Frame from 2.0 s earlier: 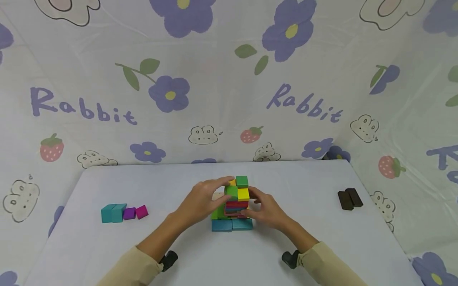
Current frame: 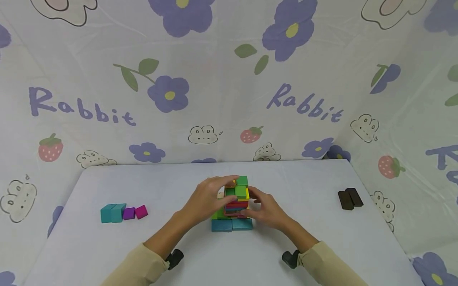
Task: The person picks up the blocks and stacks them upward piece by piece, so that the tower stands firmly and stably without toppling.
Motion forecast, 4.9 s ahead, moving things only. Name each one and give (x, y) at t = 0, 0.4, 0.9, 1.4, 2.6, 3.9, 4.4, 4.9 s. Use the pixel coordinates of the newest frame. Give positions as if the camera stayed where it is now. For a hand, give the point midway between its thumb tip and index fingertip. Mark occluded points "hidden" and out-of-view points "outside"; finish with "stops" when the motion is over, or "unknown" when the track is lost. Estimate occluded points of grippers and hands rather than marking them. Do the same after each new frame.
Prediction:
magenta cube: (142, 212) (142, 212) (142, 212) (142, 212) (151, 204) (221, 180) (226, 181) (229, 181)
left hand: (241, 184) (243, 185) (218, 175) (163, 189) (160, 197) (224, 174) (228, 175) (232, 175)

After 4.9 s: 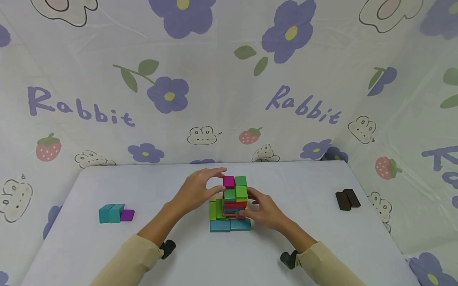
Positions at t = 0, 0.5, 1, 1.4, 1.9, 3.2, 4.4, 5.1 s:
purple cube: (127, 215) (127, 215) (127, 215) (127, 215) (127, 215) (194, 192) (230, 194) (230, 193)
left hand: (231, 176) (225, 175) (179, 180) (151, 196) (142, 205) (201, 185) (234, 189) (234, 184)

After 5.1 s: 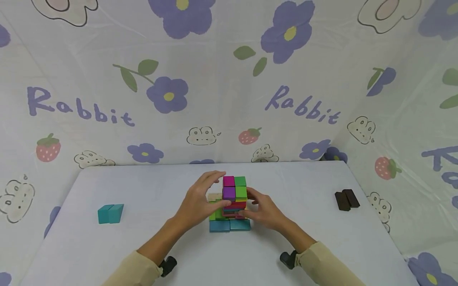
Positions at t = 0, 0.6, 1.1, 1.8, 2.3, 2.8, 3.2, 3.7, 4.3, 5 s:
dark brown rectangular block: (351, 198) (351, 198) (351, 198) (352, 199) (352, 199) (355, 197) (335, 179) (284, 168) (244, 173) (235, 179)
right hand: (242, 194) (259, 190) (311, 188) (348, 199) (347, 199) (354, 196) (336, 179) (291, 169) (254, 173) (246, 176)

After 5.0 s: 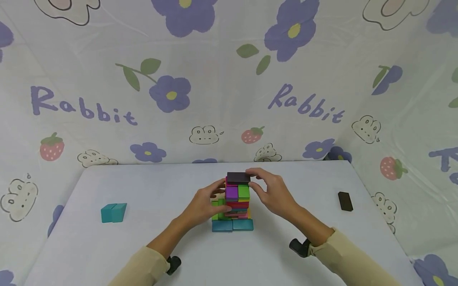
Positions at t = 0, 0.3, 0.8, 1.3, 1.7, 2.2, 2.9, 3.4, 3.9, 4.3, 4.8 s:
dark brown rectangular block: (346, 201) (346, 201) (346, 201) (346, 201) (346, 201) (342, 198) (296, 176) (263, 179) (244, 187) (241, 187) (239, 189)
right hand: (249, 175) (255, 173) (311, 176) (339, 192) (342, 196) (339, 193) (299, 175) (269, 180) (254, 187) (250, 187) (249, 185)

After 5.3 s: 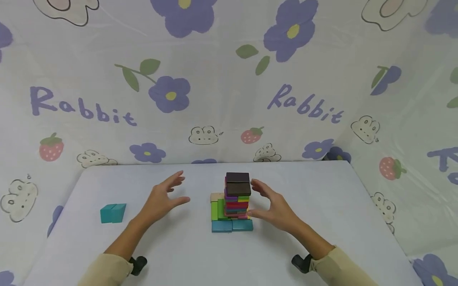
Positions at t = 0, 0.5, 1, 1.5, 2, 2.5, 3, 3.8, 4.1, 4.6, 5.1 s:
teal triangular block: (118, 213) (118, 213) (118, 213) (122, 211) (130, 213) (138, 212) (165, 191) (223, 171) (231, 171) (234, 171) (237, 173)
left hand: (195, 182) (142, 185) (133, 197) (139, 202) (142, 204) (149, 205) (173, 189) (226, 169) (234, 170) (238, 169) (241, 170)

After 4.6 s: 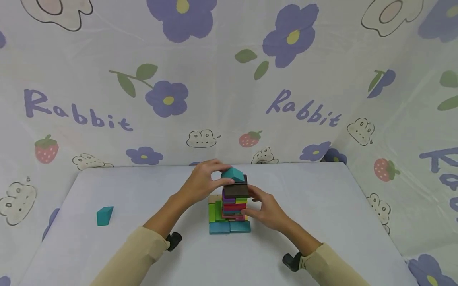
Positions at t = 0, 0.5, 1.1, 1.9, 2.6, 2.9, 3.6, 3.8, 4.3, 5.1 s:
teal triangular block: (104, 215) (104, 215) (104, 215) (104, 215) (101, 215) (117, 204) (171, 184) (188, 186) (215, 195) (227, 198)
left hand: (237, 172) (239, 174) (215, 170) (121, 203) (116, 205) (129, 197) (178, 183) (193, 184) (219, 191) (230, 194)

